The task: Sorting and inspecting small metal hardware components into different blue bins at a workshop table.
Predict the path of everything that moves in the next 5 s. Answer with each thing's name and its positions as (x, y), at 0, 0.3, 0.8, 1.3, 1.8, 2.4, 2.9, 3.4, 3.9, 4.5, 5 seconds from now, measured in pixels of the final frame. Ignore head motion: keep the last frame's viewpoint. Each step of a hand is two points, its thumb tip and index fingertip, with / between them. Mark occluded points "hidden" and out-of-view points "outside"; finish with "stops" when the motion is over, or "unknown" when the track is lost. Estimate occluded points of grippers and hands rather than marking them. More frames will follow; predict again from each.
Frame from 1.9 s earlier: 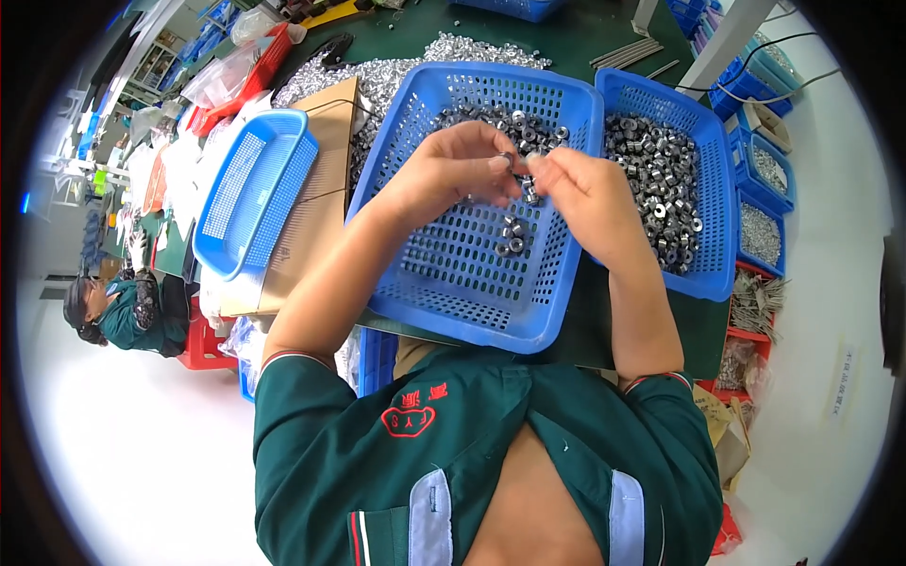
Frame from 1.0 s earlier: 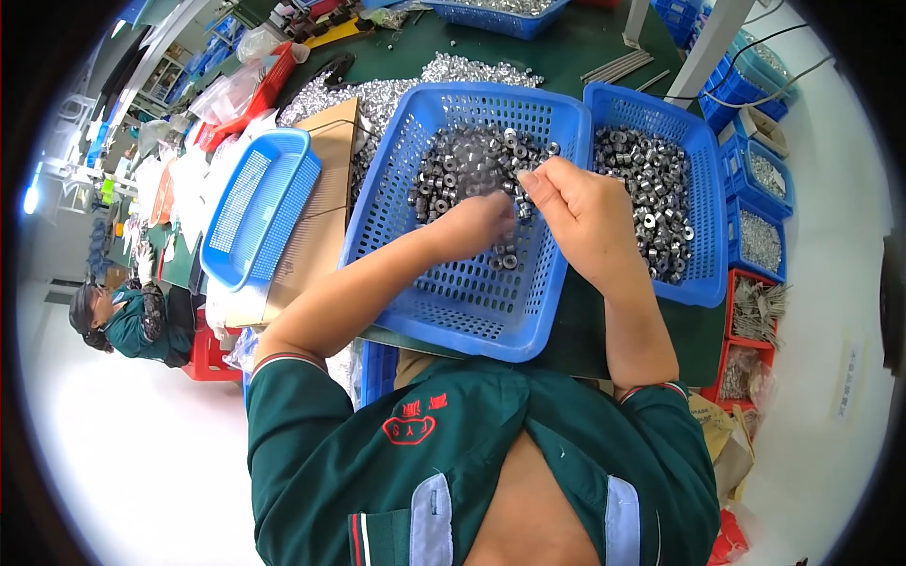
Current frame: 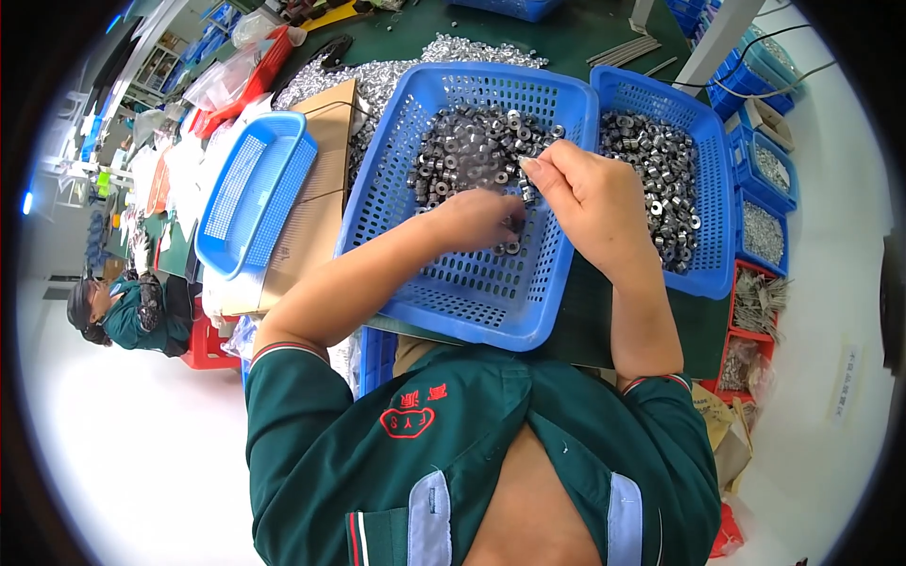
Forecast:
thin metal pin: (524, 160) (522, 155) (542, 149) (528, 155) (525, 157) (514, 172) (505, 165) (519, 159) (521, 157) (502, 175) (494, 167)
round metal nut: hidden hidden hidden hidden hidden hidden hidden hidden (507, 181) (493, 174) (488, 170)
left hand: (513, 238)/(513, 224) (511, 212)/(509, 203) (491, 147)/(497, 153) (499, 242)/(510, 227) (504, 173)/(521, 172) (492, 157)/(501, 163) (491, 159)/(500, 155) (505, 248)/(492, 233) (501, 192)/(506, 189) (482, 160)/(488, 166) (484, 166)/(483, 161)
right hand: (529, 162)/(559, 182) (529, 159)/(556, 178) (542, 153)/(562, 169) (533, 159)/(557, 172) (536, 159)/(558, 176) (513, 180)/(529, 179) (507, 166)/(526, 189) (521, 161)/(552, 190) (528, 164)/(535, 165) (504, 180)/(525, 184) (499, 168)/(519, 191)

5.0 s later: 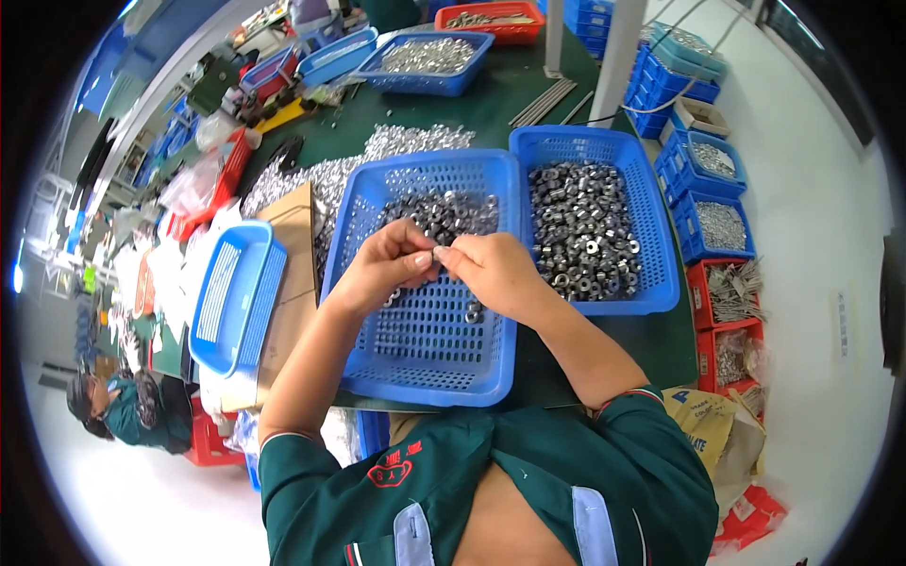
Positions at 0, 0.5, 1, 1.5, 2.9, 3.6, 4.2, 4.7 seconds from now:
thin metal pin: (437, 250) (443, 336) (460, 296) (476, 258) (459, 252) (464, 222) (473, 228) (466, 238)
left hand: (429, 252)/(428, 247) (589, 205)/(593, 200) (579, 191)/(585, 182) (481, 304)/(476, 290) (439, 244)/(457, 247) (468, 277)/(472, 276) (461, 225)/(465, 237) (452, 224)/(459, 237)
right hand: (442, 252)/(464, 267) (452, 341)/(482, 333) (511, 299)/(528, 285) (481, 262)/(492, 261) (459, 256)/(468, 250) (468, 226)/(501, 243) (475, 233)/(479, 231) (473, 241)/(476, 235)

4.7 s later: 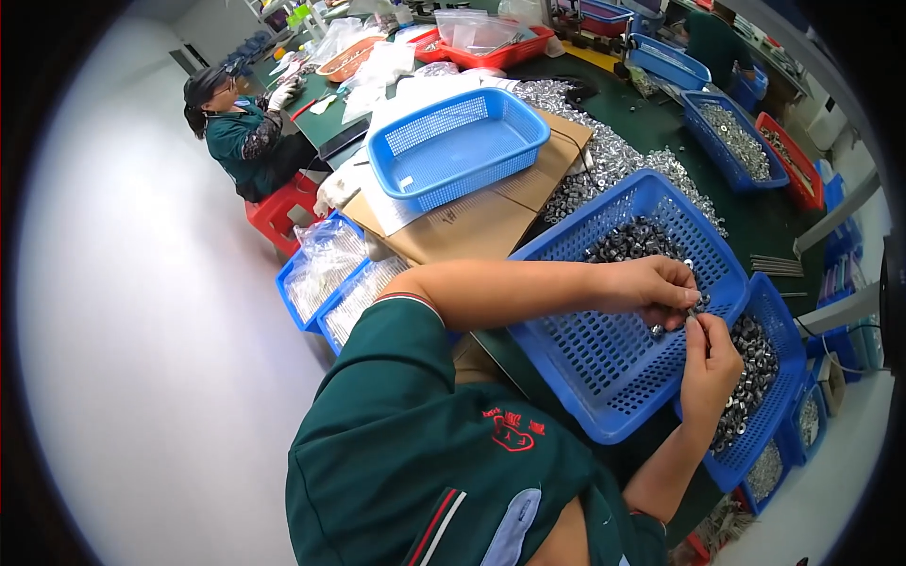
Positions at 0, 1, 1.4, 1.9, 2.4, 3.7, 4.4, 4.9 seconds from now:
thin metal pin: (692, 314) (671, 366) (683, 386) (753, 365) (730, 354) (706, 328) (679, 313) (708, 305)
round metal nut: hidden hidden hidden hidden hidden (672, 311) (675, 300) (679, 290)
left hand: (697, 296)/(687, 306) (725, 354)/(728, 348) (741, 384)/(751, 383) (643, 324)/(664, 317) (626, 346)/(644, 338) (672, 307)/(677, 308) (681, 288)/(674, 302) (679, 290)/(676, 296)
right hand: (696, 321)/(698, 319) (674, 378)/(685, 386) (681, 400)/(701, 401) (757, 375)/(751, 383) (731, 360)/(734, 368) (710, 339)/(714, 344) (679, 321)/(683, 336) (705, 312)/(695, 331)

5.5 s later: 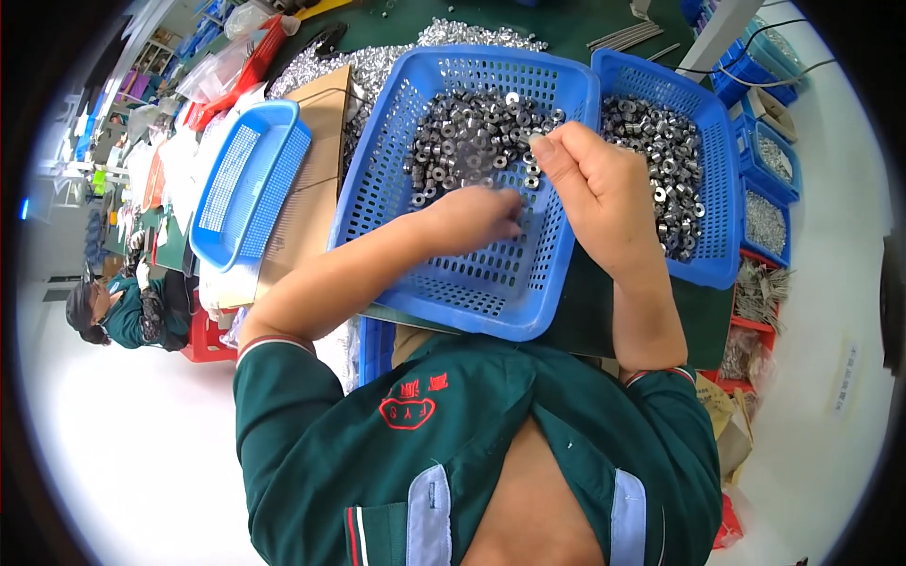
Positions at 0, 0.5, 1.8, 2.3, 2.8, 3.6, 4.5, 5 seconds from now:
thin metal pin: (537, 137) (516, 155) (536, 131) (519, 140) (511, 153) (513, 141) (545, 272) (568, 169)
left hand: (511, 231)/(514, 216) (500, 162)/(511, 148) (513, 208)/(512, 193) (518, 207)/(513, 198) (492, 139)/(500, 149) (498, 142)/(500, 148) (686, 202)/(697, 194) (518, 203)/(512, 184)
right hand: (536, 144)/(556, 166) (522, 161)/(534, 167) (540, 134)/(559, 164) (524, 145)/(554, 172) (523, 159)/(536, 164) (515, 144)/(538, 168) (548, 292)/(589, 277) (572, 177)/(589, 176)

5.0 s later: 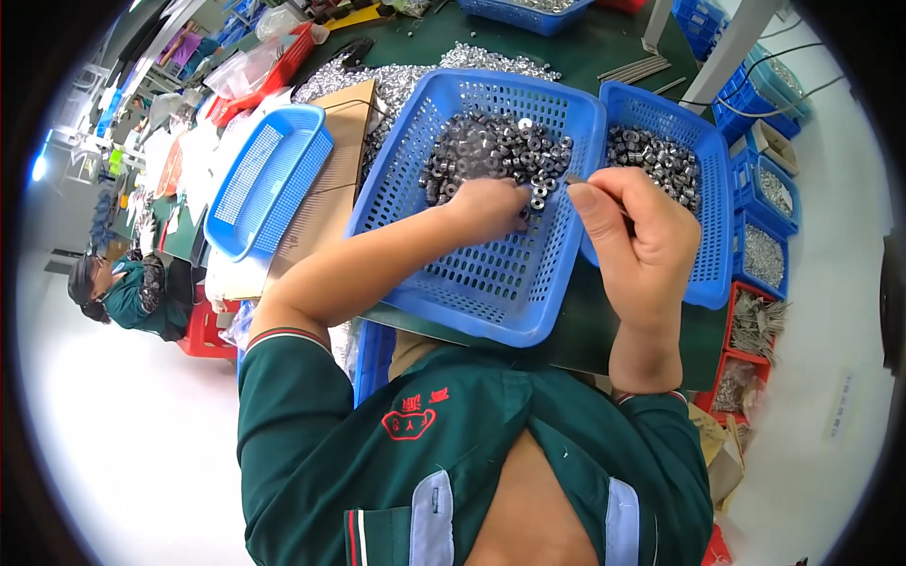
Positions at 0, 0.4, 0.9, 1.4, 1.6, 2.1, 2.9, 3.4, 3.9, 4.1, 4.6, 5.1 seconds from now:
thin metal pin: (573, 181) (558, 160) (526, 168) (526, 168) (533, 158) (545, 152) (527, 167) (521, 164) (545, 150) (578, 137) (559, 143) (540, 156)
left hand: (525, 222)/(520, 205) (520, 164)/(528, 160) (507, 153)/(516, 158) (509, 161)/(514, 160) (507, 153)/(514, 149) (495, 208)/(498, 197) (509, 162)/(522, 155) (499, 154)/(511, 156) (509, 151)/(519, 154) (533, 194)/(534, 190) (533, 203)/(533, 197) (523, 161)/(535, 153)
right hand: (577, 188)/(592, 189) (565, 171)/(575, 169) (526, 175)/(539, 172) (525, 171)/(534, 190) (535, 162)/(539, 191) (545, 157)/(552, 178) (537, 172)/(543, 170) (524, 173)/(538, 182) (545, 153)/(549, 174) (576, 143)/(575, 166) (565, 148)/(568, 166) (550, 162)/(555, 161)

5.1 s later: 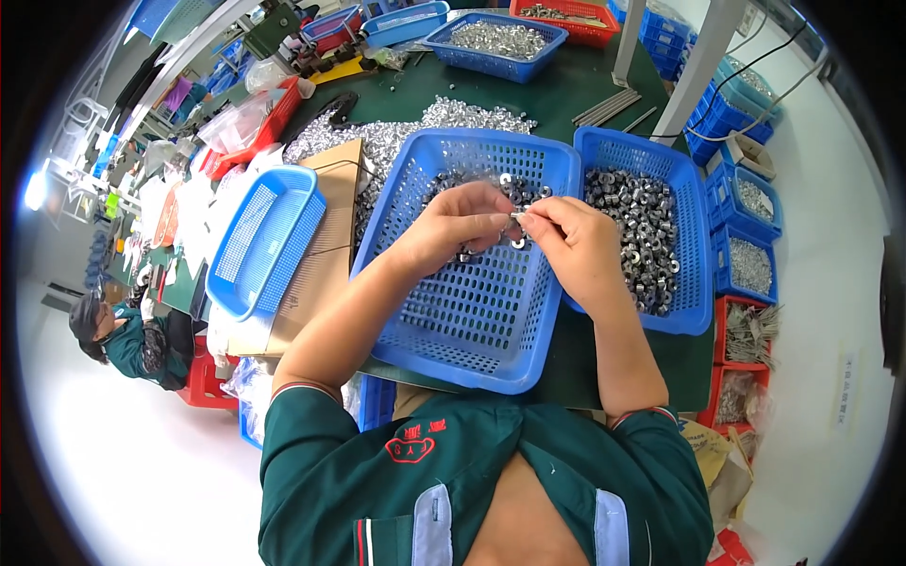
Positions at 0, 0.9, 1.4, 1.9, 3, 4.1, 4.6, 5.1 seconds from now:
thin metal pin: (518, 214) (508, 214) (528, 299) (623, 228) (548, 218) (511, 233) (504, 237) (507, 222)
left hand: (503, 219)/(514, 210) (499, 209)/(508, 210) (616, 189)/(619, 181) (570, 165)/(573, 155) (510, 269)/(518, 254) (500, 244)/(503, 227) (483, 229)/(503, 227) (485, 226)/(495, 220)
right hand: (528, 218)/(532, 216) (513, 216)/(531, 230) (529, 303)/(562, 307) (627, 239)/(636, 251) (551, 222)/(566, 231) (523, 236)/(530, 230) (508, 242)/(520, 244) (510, 229)/(529, 251)

